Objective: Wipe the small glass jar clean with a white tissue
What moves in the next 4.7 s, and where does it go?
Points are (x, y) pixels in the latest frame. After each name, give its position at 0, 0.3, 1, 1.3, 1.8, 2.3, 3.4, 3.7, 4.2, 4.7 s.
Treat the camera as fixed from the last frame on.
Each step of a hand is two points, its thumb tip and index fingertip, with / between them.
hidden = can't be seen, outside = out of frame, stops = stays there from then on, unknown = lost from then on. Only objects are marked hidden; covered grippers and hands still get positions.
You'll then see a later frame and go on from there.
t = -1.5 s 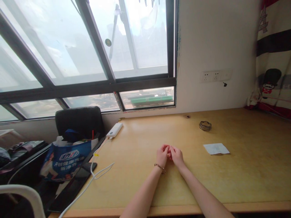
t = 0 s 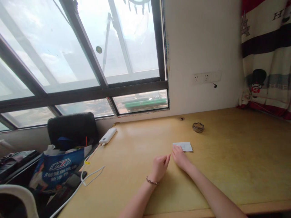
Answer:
small glass jar: (198, 127) (198, 127) (198, 126) (197, 128) (147, 131) (129, 137) stops
white tissue: (183, 147) (178, 146) (171, 147) (171, 148) (173, 152) stops
left hand: (170, 156)/(167, 166) (204, 150)/(202, 155) (203, 135)/(202, 127) (200, 134)/(201, 132) (147, 136)/(149, 134) (130, 141)/(131, 138) (131, 142)/(132, 139) (132, 142)/(131, 136) (132, 141)/(133, 137) (132, 141)/(133, 136)
right hand: (174, 153)/(171, 149) (166, 156)/(165, 149) (164, 162)/(162, 154) (165, 164)/(162, 153) stops

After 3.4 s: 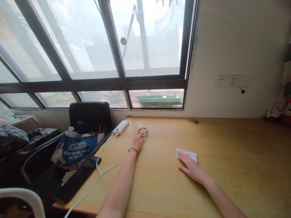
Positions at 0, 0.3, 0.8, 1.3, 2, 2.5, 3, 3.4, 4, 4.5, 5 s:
white tissue: (187, 156) (187, 156) (187, 156) (187, 156) (181, 154) (149, 151) (139, 150) stops
left hand: (144, 136)/(145, 134) (144, 136)/(144, 131) (145, 136)/(146, 132) (145, 136)/(146, 131) (182, 168)/(182, 165) (150, 159)/(149, 156) (139, 158)/(140, 154) (148, 153)/(151, 151) (181, 153)/(183, 157) stops

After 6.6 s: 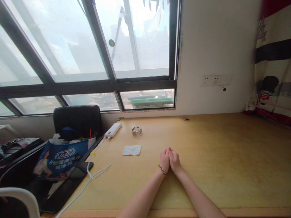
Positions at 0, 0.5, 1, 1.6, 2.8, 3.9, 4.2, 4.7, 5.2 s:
white tissue: (132, 150) (132, 150) (132, 150) (132, 150) (164, 147) (173, 147) (171, 148) (167, 146) (168, 149)
left hand: (170, 148)/(173, 154) (170, 148)/(173, 154) (169, 147)/(172, 153) (156, 147)/(147, 141) (164, 148)/(166, 143) (165, 143)/(169, 146) (166, 146)/(167, 143) (161, 142)/(161, 141) (163, 143)/(163, 143)
right hand: (169, 149)/(164, 156) (169, 149)/(164, 155) (169, 149)/(164, 154) (169, 149)/(169, 159) (168, 151)/(165, 148) (176, 144)/(175, 144) (176, 144)/(175, 143) (175, 145)/(174, 145) (173, 146)/(172, 144)

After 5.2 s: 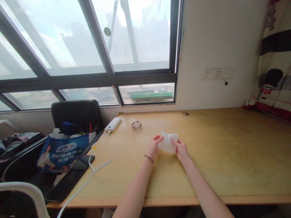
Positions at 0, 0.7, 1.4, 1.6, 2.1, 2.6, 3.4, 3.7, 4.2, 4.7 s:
small glass jar: (136, 125) (136, 125) (138, 126) (141, 124) (170, 132) (176, 137) (171, 142) (169, 142) (167, 145) (166, 146)
white tissue: (168, 142) (168, 145) (163, 150) (164, 146) (173, 135) (175, 140) (172, 146) stops
left hand: (163, 137)/(163, 137) (148, 133)/(148, 133) (140, 130)/(140, 128) (143, 130)/(144, 128) (168, 140)/(169, 136) (170, 146)/(173, 144) (172, 147)/(169, 134) (169, 143)/(170, 139) (162, 139)/(171, 143) (163, 139)/(170, 143)
right hand: (173, 140)/(172, 138) (172, 143)/(172, 141) (167, 144)/(167, 147) (170, 141)/(170, 146) (183, 135)/(177, 135) (175, 138)/(173, 139) unknown

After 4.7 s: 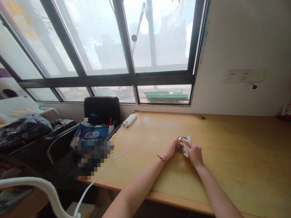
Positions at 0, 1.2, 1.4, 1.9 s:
small glass jar: (181, 144) (185, 143) (188, 141) (181, 139)
left hand: (177, 138)/(185, 143) (182, 140)/(187, 142) (190, 150)/(189, 140) (175, 134)/(184, 139)

